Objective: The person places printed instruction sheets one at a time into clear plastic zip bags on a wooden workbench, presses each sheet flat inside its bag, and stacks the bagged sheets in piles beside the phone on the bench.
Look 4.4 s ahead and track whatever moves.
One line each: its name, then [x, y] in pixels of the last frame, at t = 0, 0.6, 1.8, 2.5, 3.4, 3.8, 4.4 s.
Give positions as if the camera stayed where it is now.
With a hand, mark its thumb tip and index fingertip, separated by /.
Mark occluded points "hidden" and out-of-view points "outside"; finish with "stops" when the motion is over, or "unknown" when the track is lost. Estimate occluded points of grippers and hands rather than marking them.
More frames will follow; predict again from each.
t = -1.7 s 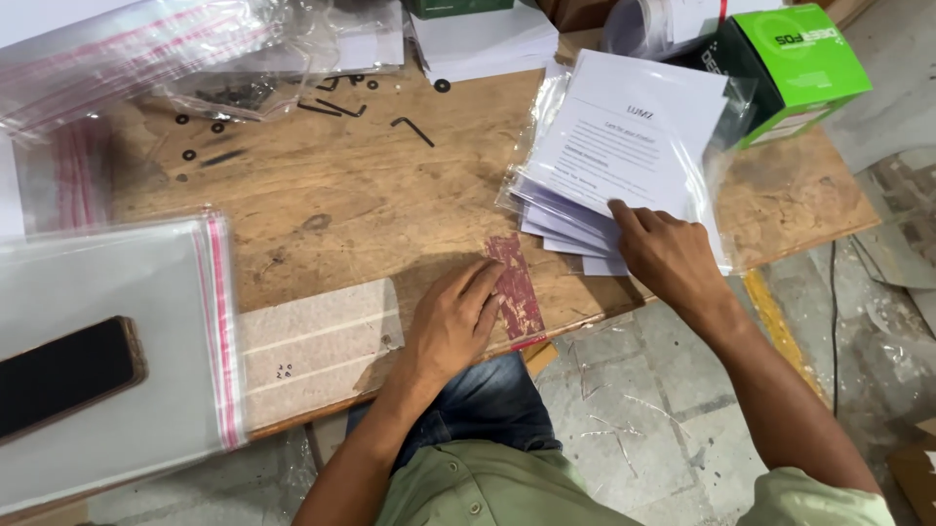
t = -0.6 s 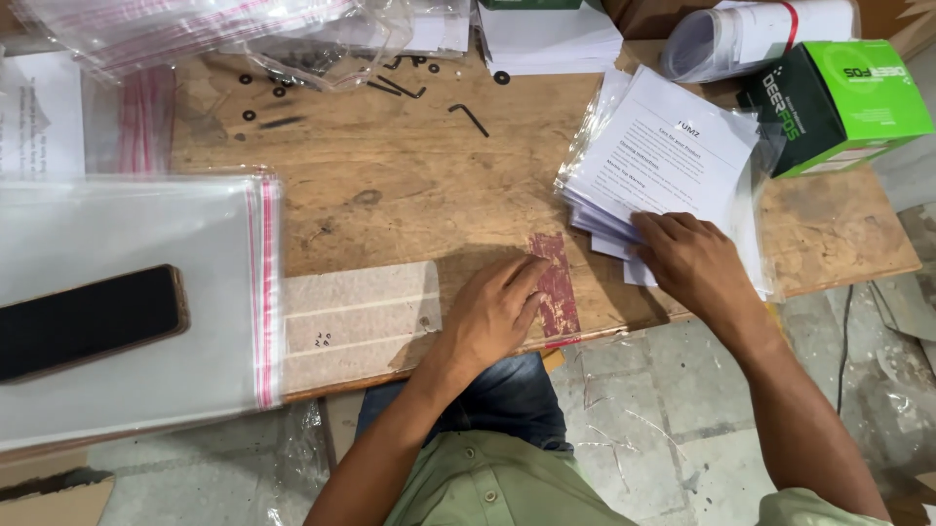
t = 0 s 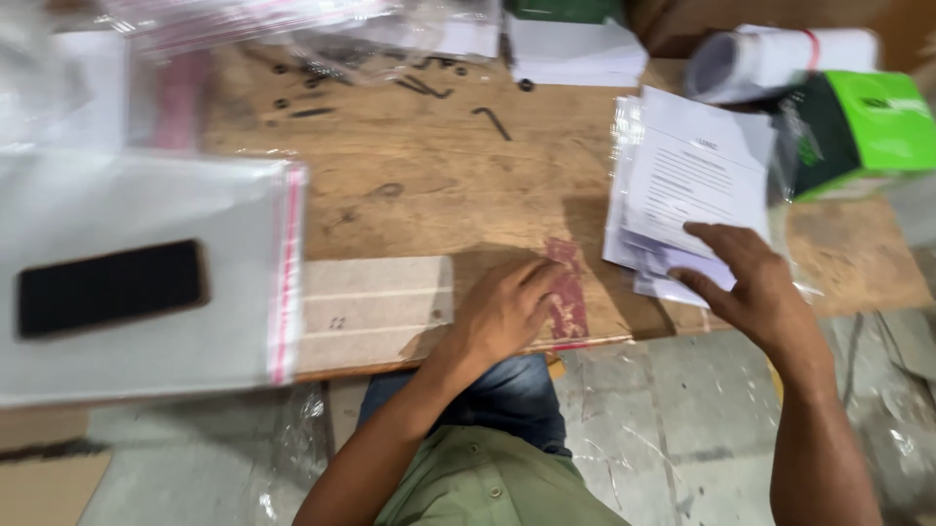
clear bag with LUMZ care sheet: hidden hidden [270, 0] [370, 260] [363, 220] [357, 219] [368, 216]
left hand: [549, 297]/[559, 267] [537, 306]/[551, 277] [484, 277]/[481, 254] [354, 353]/[298, 325] [346, 407]/[301, 353] [331, 368]/[304, 334] [327, 363]/[283, 320]
right hand: [672, 274]/[679, 228] outside [454, 138]/[465, 142] [464, 354]/[463, 338] [345, 403]/[335, 384] [353, 405]/[346, 386] [649, 271]/[642, 263]

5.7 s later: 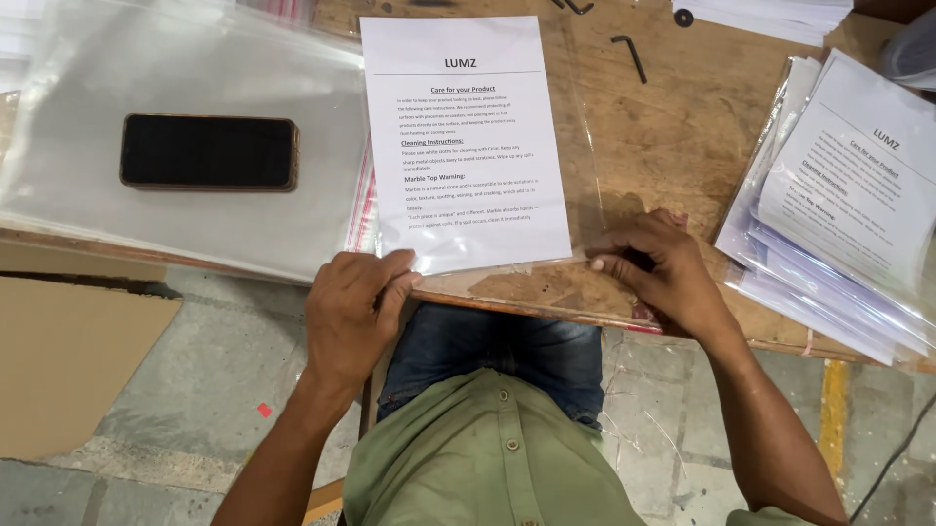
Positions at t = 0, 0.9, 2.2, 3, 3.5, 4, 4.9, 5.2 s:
clear bag with LUMZ care sheet: [471, 146] [475, 143] [470, 121] [868, 198] [840, 150] stops
left hand: [415, 277]/[409, 258] [411, 259]/[371, 207] [425, 256]/[429, 204] [445, 264]/[446, 230] [428, 252]/[433, 223] [440, 271]/[443, 238] [435, 267]/[438, 236] [434, 263]/[439, 235]
right hand: [596, 264]/[600, 239] [596, 244]/[628, 241] [521, 238]/[497, 193] [920, 318]/[900, 269] [738, 212]/[759, 112] outside outside outside

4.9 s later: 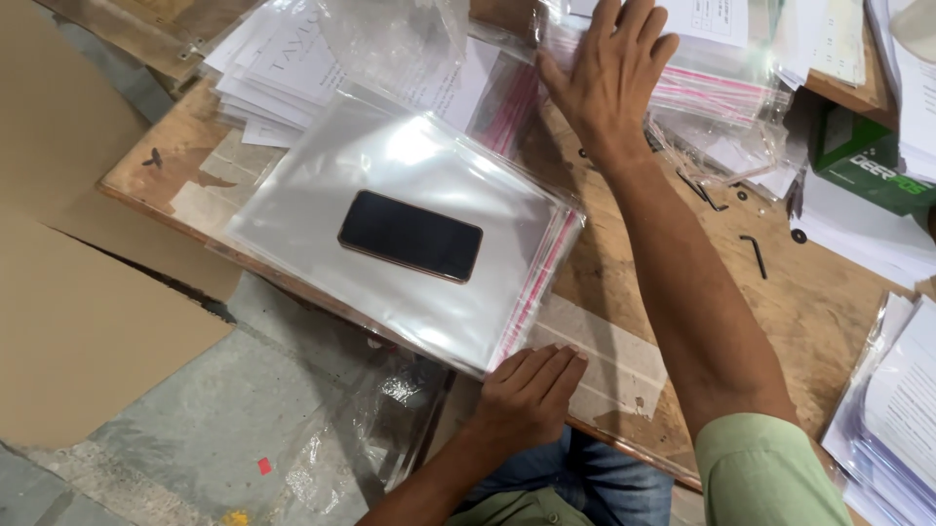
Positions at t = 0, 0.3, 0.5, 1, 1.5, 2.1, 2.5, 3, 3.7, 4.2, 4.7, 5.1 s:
clear bag with assembly diagram sheet: [687, 29] [688, 17] [684, 14] [665, 24] [659, 16] [739, 44] [658, 294] [658, 278] [669, 292] [667, 292] [680, 304] [690, 300]
left hand: [563, 379]/[576, 354] [564, 376]/[577, 353] [566, 377]/[578, 352] [562, 381]/[578, 352] [562, 380]/[577, 353] [565, 375]/[579, 352] [591, 405]/[602, 386] [570, 395]/[554, 347] [559, 398]/[544, 355] [569, 408]/[530, 331] [547, 400]/[559, 375] [568, 423]/[584, 400]
right hand: [552, 56]/[609, 0] [569, 50]/[585, 40] [614, 26]/[614, 28] [648, 2]/[631, 23] outside/[672, 8] [765, 108]/[769, 146] [604, 426]/[609, 400] [608, 460]/[617, 402] [583, 439]/[581, 412] [592, 457]/[594, 435] outside outside

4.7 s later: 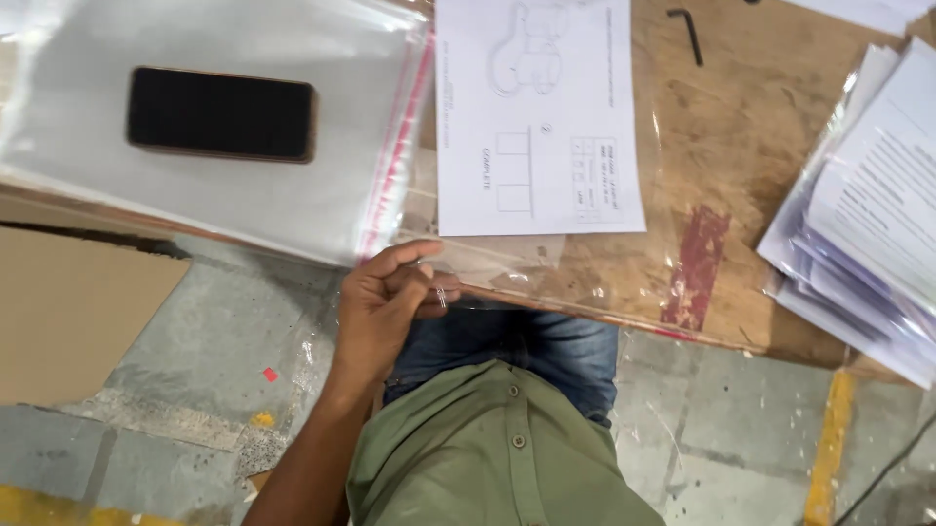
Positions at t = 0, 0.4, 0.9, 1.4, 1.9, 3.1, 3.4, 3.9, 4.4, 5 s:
clear bag with assembly diagram sheet: [544, 120] [526, 114] [523, 119] [523, 114] [523, 110] [534, 92] [523, 100] [538, 104] [893, 210] [877, 156]
left hand: [427, 273]/[437, 243] [441, 293]/[448, 265] [449, 252]/[444, 240] [451, 244]/[417, 179] [448, 235]/[399, 161] [503, 268]/[448, 165] [511, 240]/[474, 171] [462, 217]/[487, 183] [506, 226]/[534, 206] [479, 218]/[492, 191]
right hand: [908, 420]/[925, 412] [671, 474]/[654, 457] [630, 295]/[650, 217] [635, 250]/[636, 237] [631, 235]/[647, 237] [598, 235]/[659, 150] [564, 236]/[542, 187] [606, 213]/[616, 169] outside [899, 276]/outside

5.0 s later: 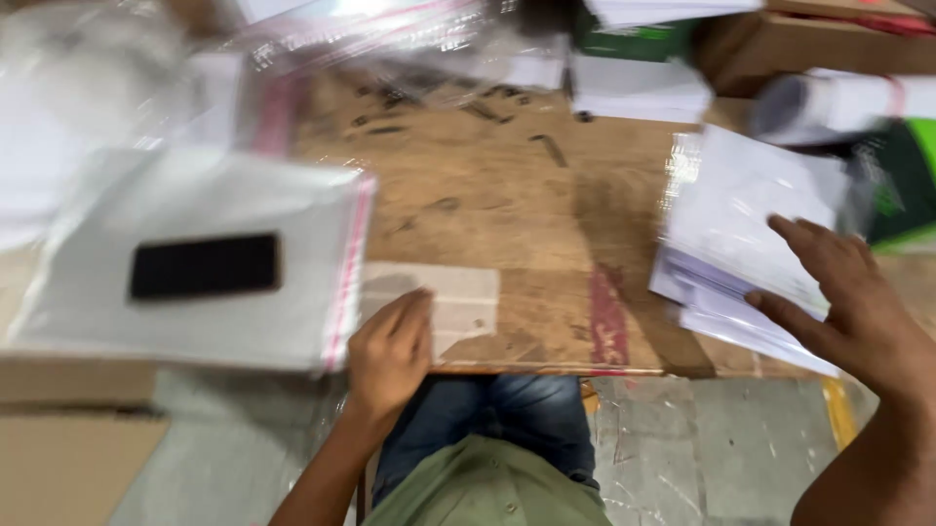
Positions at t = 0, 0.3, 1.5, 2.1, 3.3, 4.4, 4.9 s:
clear bag with assembly diagram sheet: hidden hidden outside [387, 198] [449, 230] stops
left hand: [421, 320]/[426, 296] [403, 322]/[405, 299] [400, 326]/[399, 307] [409, 332]/[400, 294] [392, 368]/[384, 334] [393, 365]/[399, 341] [414, 367]/[418, 344]
right hand: [755, 295]/[771, 222] [443, 110]/[429, 62] outside [468, 349]/[450, 322] [438, 392]/[429, 370] unknown

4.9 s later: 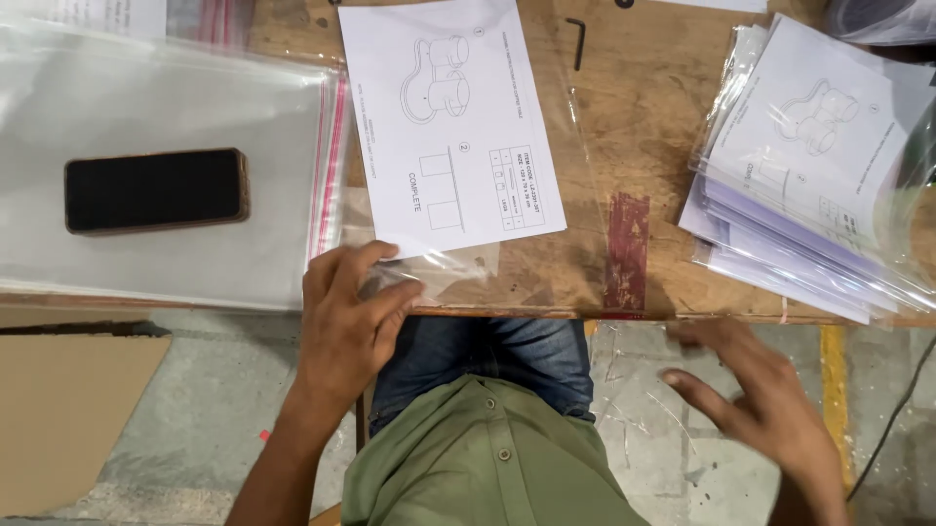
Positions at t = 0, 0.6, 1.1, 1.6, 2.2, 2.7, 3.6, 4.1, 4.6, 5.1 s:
clear bag with assembly diagram sheet: [456, 129] [460, 127] [463, 123] [460, 124] [464, 115] [457, 108] [855, 158] [769, 110] stops
left hand: [409, 297]/[413, 273] [409, 264]/[386, 232] [395, 245]/[360, 215] [390, 251]/[354, 207] [473, 284]/[429, 202] [460, 248]/[426, 184] [451, 239]/[455, 195] [428, 240]/[428, 203] [419, 247]/[421, 212] [417, 247]/[417, 213]
right hand: [665, 387]/[669, 334] [585, 235]/[587, 233] [581, 229]/[602, 236] [587, 221]/[617, 206] [527, 232]/[546, 170] [488, 228]/[462, 183] [857, 263]/[835, 223] [584, 66]/outside outside outside

